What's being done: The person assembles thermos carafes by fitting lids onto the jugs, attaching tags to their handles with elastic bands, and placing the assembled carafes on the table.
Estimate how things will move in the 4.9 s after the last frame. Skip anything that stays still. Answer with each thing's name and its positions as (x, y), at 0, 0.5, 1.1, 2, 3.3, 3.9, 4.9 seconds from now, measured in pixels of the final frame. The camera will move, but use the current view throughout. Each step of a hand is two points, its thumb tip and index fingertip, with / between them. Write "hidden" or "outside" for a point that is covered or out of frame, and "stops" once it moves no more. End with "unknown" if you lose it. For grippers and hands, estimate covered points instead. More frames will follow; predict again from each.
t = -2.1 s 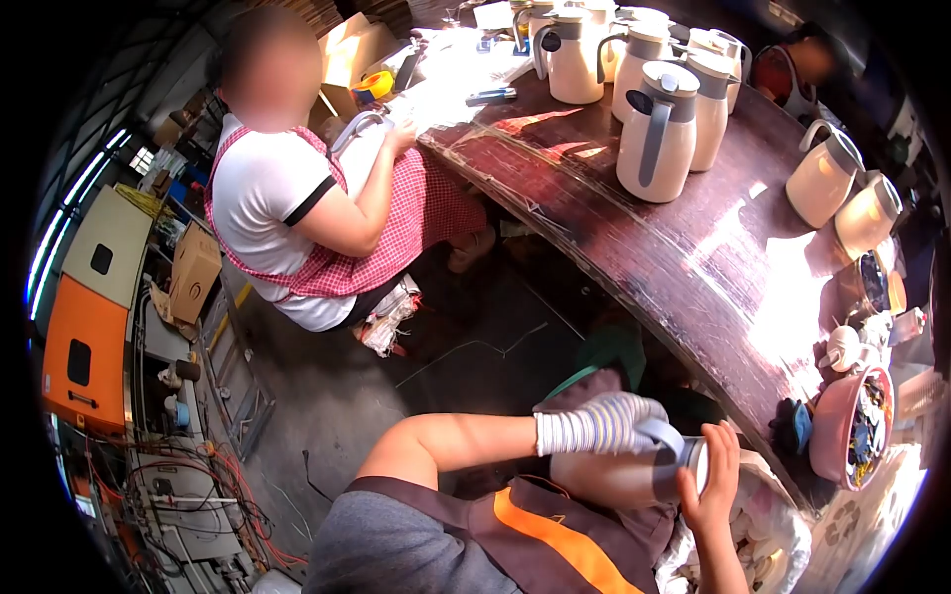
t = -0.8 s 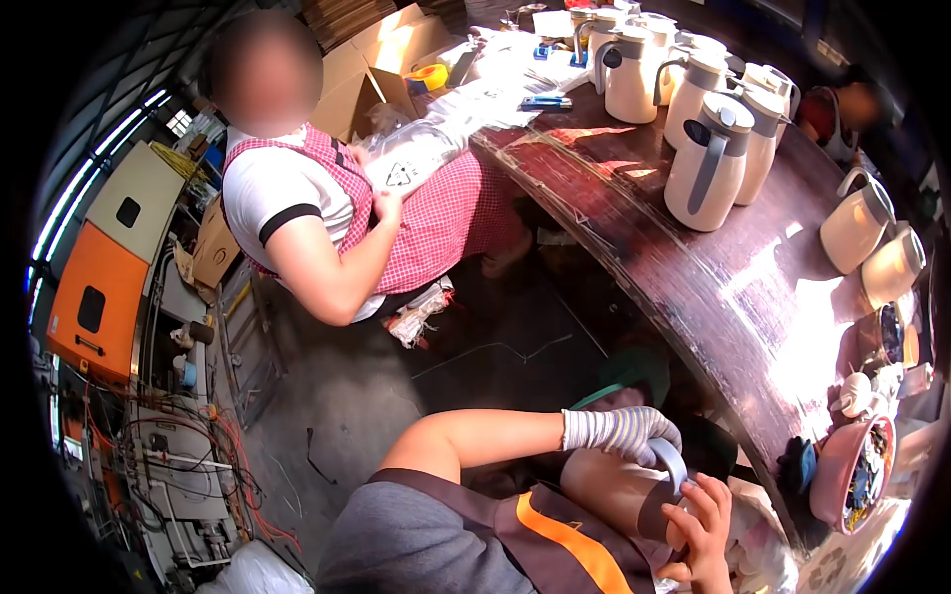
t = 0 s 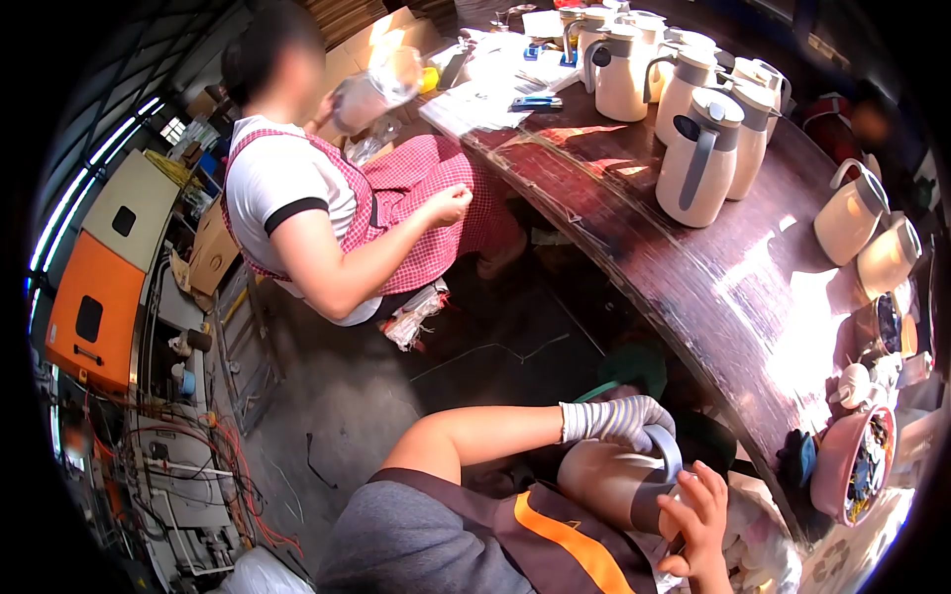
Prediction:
cream carafe with grey handle: (620, 484) (632, 491) (702, 470) (698, 446) (690, 441) (696, 443) (665, 452)
white lid with grey lever: (676, 514) (703, 502) (780, 441) (767, 402) (753, 390) (760, 395) (738, 408)
round blue tag with elastic band: hidden hidden hidden (786, 478) (712, 419) (721, 418) (676, 423)
left hand: (638, 452)/(668, 445) (639, 491)/(646, 483) (704, 490)/(701, 479) (720, 405)/(716, 441) (704, 422)/(701, 409) (706, 414)/(706, 399) (686, 427)/(687, 398)
right hand: (648, 570)/(663, 504) (668, 532)/(699, 482) (802, 472)/(817, 452) (796, 475)/(797, 470) (728, 468)/(722, 459) (726, 467)/(724, 432) (719, 472)/(728, 474)

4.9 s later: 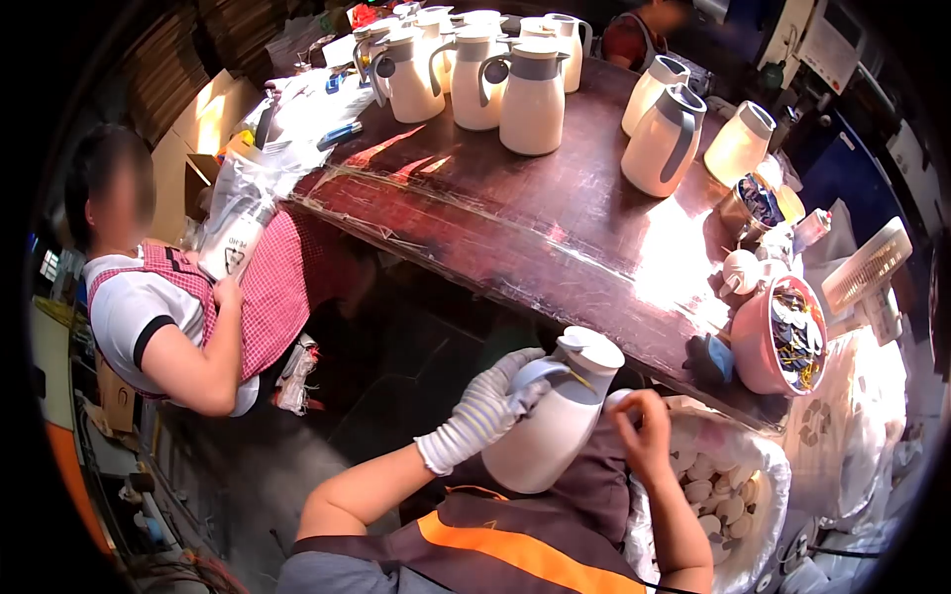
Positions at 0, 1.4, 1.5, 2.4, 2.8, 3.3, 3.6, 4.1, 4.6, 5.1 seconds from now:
cream carafe with grey handle: (550, 416) (528, 426) (530, 424) (428, 143) (424, 126) stops
cream carafe with grey handle: (663, 143) (663, 143) (663, 143) (663, 143) (663, 143) (663, 143) (624, 216) (554, 415) (570, 437) (568, 440)
white lid with grey lever: (591, 349) (566, 370) (565, 367) (410, 85) (408, 72) stops
round blue tag with elastic band: (530, 389) (575, 434) (571, 433) (388, 132) (389, 116) hidden hidden hidden hidden hidden
left hand: (548, 387)/(541, 359) (519, 401)/(517, 369) (522, 398)/(520, 368) (413, 177)/(376, 169) (505, 247)/(498, 243) (500, 250)/(495, 246) (553, 267)/(535, 212) (543, 402)/(556, 360) (582, 430)/(587, 403) (577, 434)/(587, 403)
right hand: (617, 412)/(627, 410) (580, 440)/(583, 435) (578, 444)/(575, 435) (621, 421)/(617, 415) (649, 296)/(657, 276) (658, 151)/(659, 139) (622, 219)/(621, 190) (681, 474)/(685, 471) (656, 482)/(666, 469) (658, 484)/(667, 467)

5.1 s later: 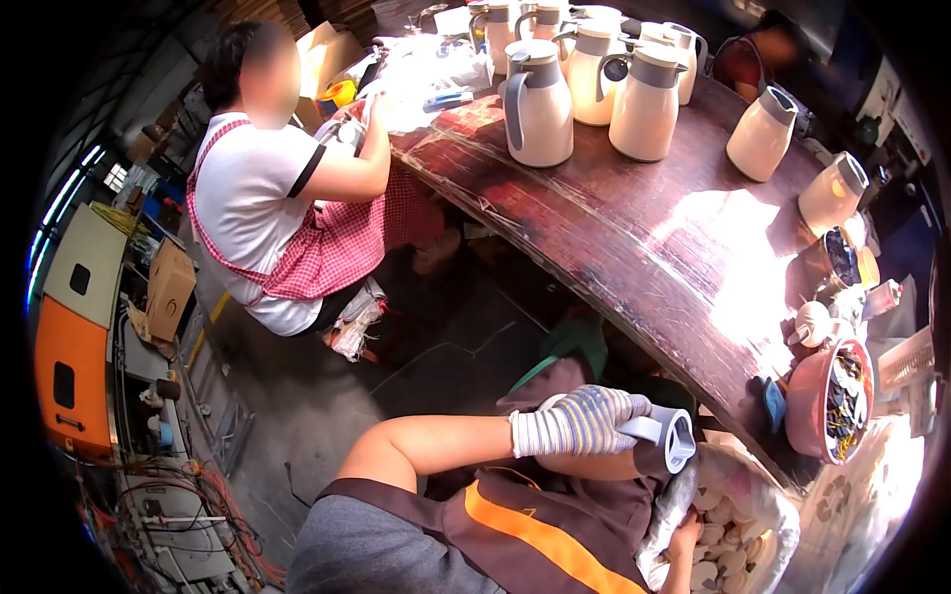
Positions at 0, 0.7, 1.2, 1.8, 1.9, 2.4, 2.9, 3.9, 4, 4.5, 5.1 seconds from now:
cream carafe with grey handle: (617, 447) (636, 445) (628, 438) (579, 460) (579, 458) (564, 451) (625, 466) (643, 399) (647, 399) (654, 398) (648, 404)
white lid with grey lever: hidden (708, 462) (681, 448) (647, 486) (655, 479) (629, 462) (673, 447) (695, 348) (702, 354) (705, 350) (702, 359)
round blue tag with elastic band: hidden hidden hidden hidden hidden hidden hidden (683, 409) (670, 407) (660, 366) (652, 379)
left hand: (631, 441)/(647, 413) (627, 450)/(644, 425) (619, 450)/(638, 426) (651, 437)/(662, 422) (640, 421)/(643, 407) (620, 397)/(627, 384) (609, 493)/(607, 490) (649, 381)/(650, 375) (653, 397)/(656, 388) (654, 365)/(656, 353) (664, 399)/(657, 368)
right hand: (677, 516)/(691, 501) (730, 485)/(719, 433) (648, 456)/(699, 412) (604, 526)/(602, 493) (617, 506)/(627, 464) (596, 527)/(606, 456) (650, 464)/(660, 422) (684, 420)/(684, 423) (665, 414)/(666, 422) (717, 412)/(709, 387) (736, 385)/(746, 395)

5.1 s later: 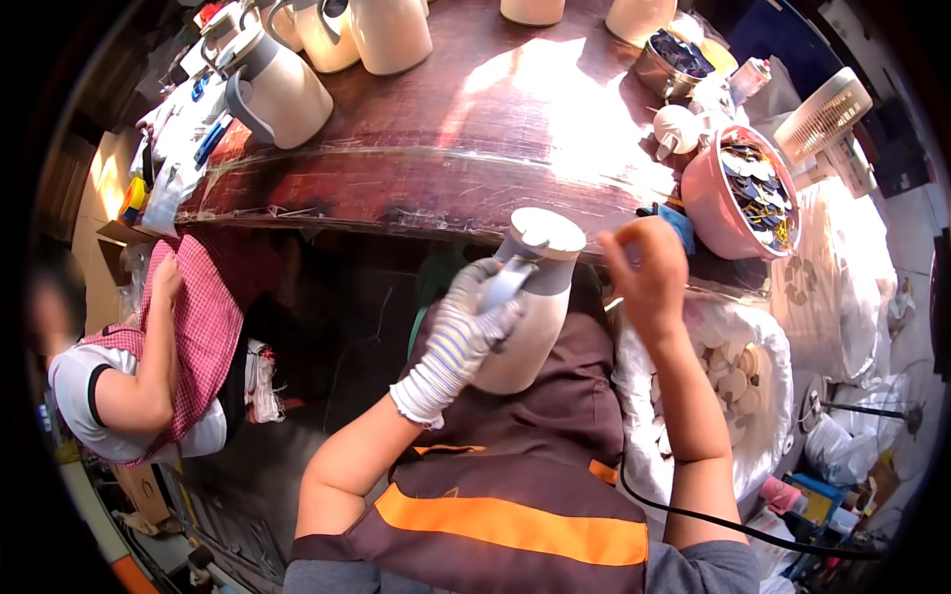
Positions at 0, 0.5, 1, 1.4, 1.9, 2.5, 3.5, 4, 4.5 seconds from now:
cream carafe with grey handle: (523, 307) (467, 296) (293, 117) (270, 80) stops
cream carafe with grey handle: (532, 10) (532, 10) (532, 10) (532, 10) outside (528, 109) (588, 358) (575, 364) (506, 398)
white lid with grey lever: (547, 232) (473, 205) (251, 67) (237, 36) stops
white lid with grey lever: hidden hidden hidden hidden hidden hidden hidden (606, 340) (565, 405)
round blue tag with elastic band: (501, 285) (444, 256) (266, 120) (245, 74) stops
left hand: (524, 302)/(505, 267) (412, 293)/(408, 276) (275, 145)/(255, 140) (364, 165)/(346, 149) (369, 166)/(357, 143) (365, 148)/(363, 136) (558, 363)/(547, 343) (555, 380)/(546, 359) (506, 353)/(514, 320)
right hand: (607, 238)/(626, 242) (570, 350)/(575, 335) (573, 340)/(583, 300) (547, 208)/(557, 169) outside (587, 129)/(614, 101) (656, 390)/(679, 363) (630, 341)/(606, 316) (561, 435)/(543, 364)

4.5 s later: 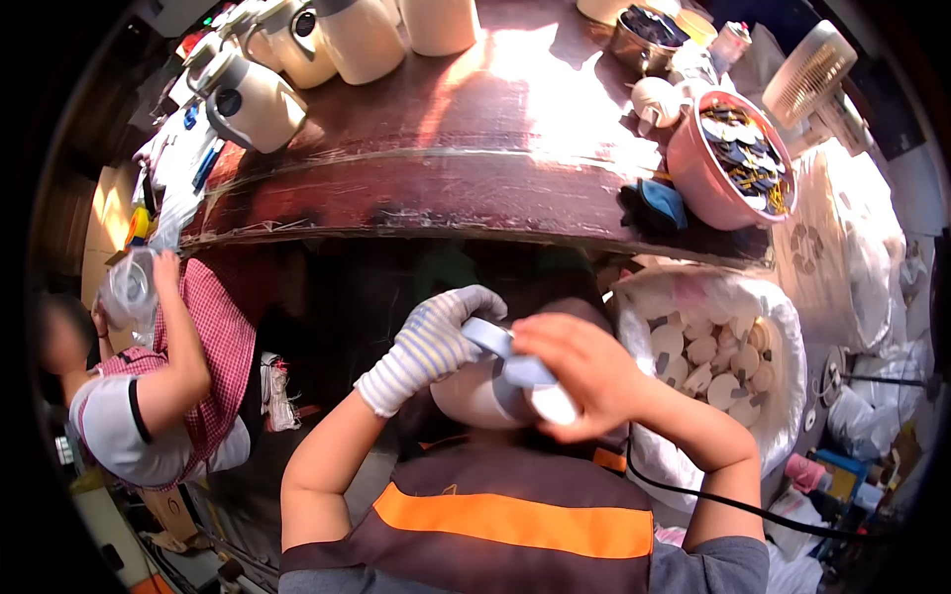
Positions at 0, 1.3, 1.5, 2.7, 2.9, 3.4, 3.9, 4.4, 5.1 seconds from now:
cream carafe with grey handle: (487, 386) (480, 403) (513, 389) (509, 304) (505, 304) (507, 301) (505, 300) (510, 301) (440, 289)
white lid with grey lever: (547, 391) (574, 428) (565, 351) (508, 214) (506, 215) (505, 215) (506, 214) (508, 213) (407, 191)
round blue tag with elastic band: hidden hidden hidden (557, 286) (523, 291) (483, 281) (445, 262) (507, 286) (354, 252)
left hand: (494, 344)/(500, 311) (488, 339)/(495, 327) (520, 429)/(529, 414) (493, 280)/(501, 276) (499, 295)/(498, 284) (489, 295)/(493, 294) (448, 268)/(452, 260) (516, 307)/(499, 264) (375, 279)/(370, 261)
right hand: (547, 422)/(519, 350) (545, 513)/(490, 442) (542, 378)/(540, 298) (551, 294)/(547, 279) (512, 305)/(513, 285) (509, 311)/(503, 282) (567, 272)/(549, 266) (511, 311)/(523, 287) (549, 345)/(557, 336)

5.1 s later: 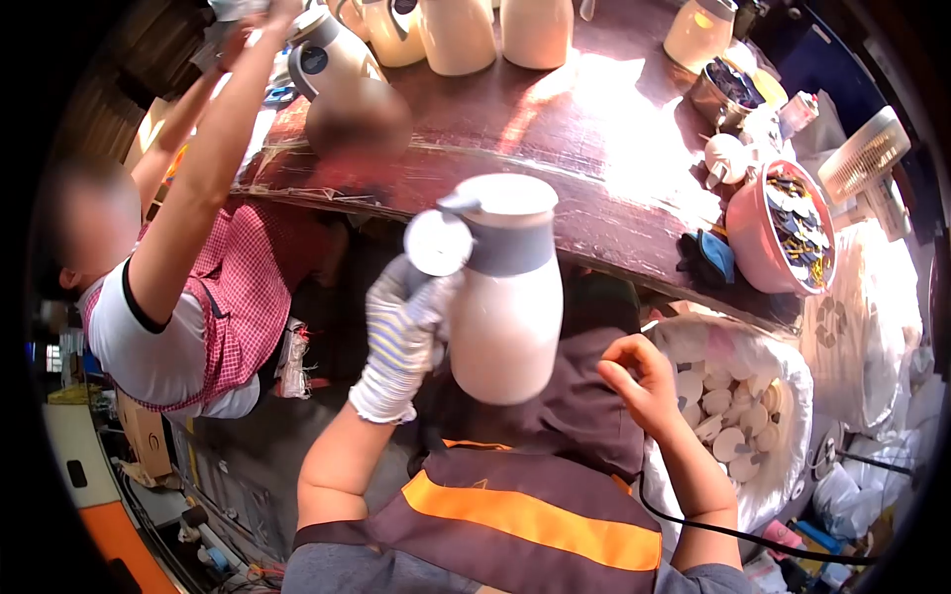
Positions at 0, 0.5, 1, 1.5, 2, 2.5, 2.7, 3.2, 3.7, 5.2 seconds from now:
cream carafe with grey handle: (504, 294) (434, 177) (395, 70) (387, 55) (387, 55) (387, 55) (387, 55) (387, 55) (387, 55) hidden
cream carafe with grey handle: (536, 30) (536, 30) (536, 30) (536, 30) (560, 86) (531, 367) (548, 380) (559, 378) (554, 394) (552, 377)
white lid with grey lever: (505, 195) (403, 65) (360, 18) outside outside outside outside outside hidden hidden
white lid with grey lever: hidden hidden hidden hidden hidden hidden hidden hidden (655, 390) (636, 338)
round blue tag with elastic band: (438, 242) (342, 110) hidden hidden hidden hidden hidden hidden hidden hidden
left hand: (458, 274)/(451, 254) (353, 143)/(350, 144) (398, 116)/(359, 108) (430, 163)/(419, 146) (422, 155)/(417, 143) (564, 325)/(550, 304) (595, 350)/(577, 321) (594, 362)/(593, 332) (571, 388)/(587, 361) (617, 445)/(615, 404)
right hand: (600, 367)/(608, 360) (600, 338)/(601, 322) (592, 286)/(595, 270) (510, 8)/outside (607, 78)/(612, 57) (721, 381)/(732, 368) (750, 379)/(757, 380) (737, 379)/(748, 375) (629, 415)/(648, 363) (624, 328)/(619, 323)

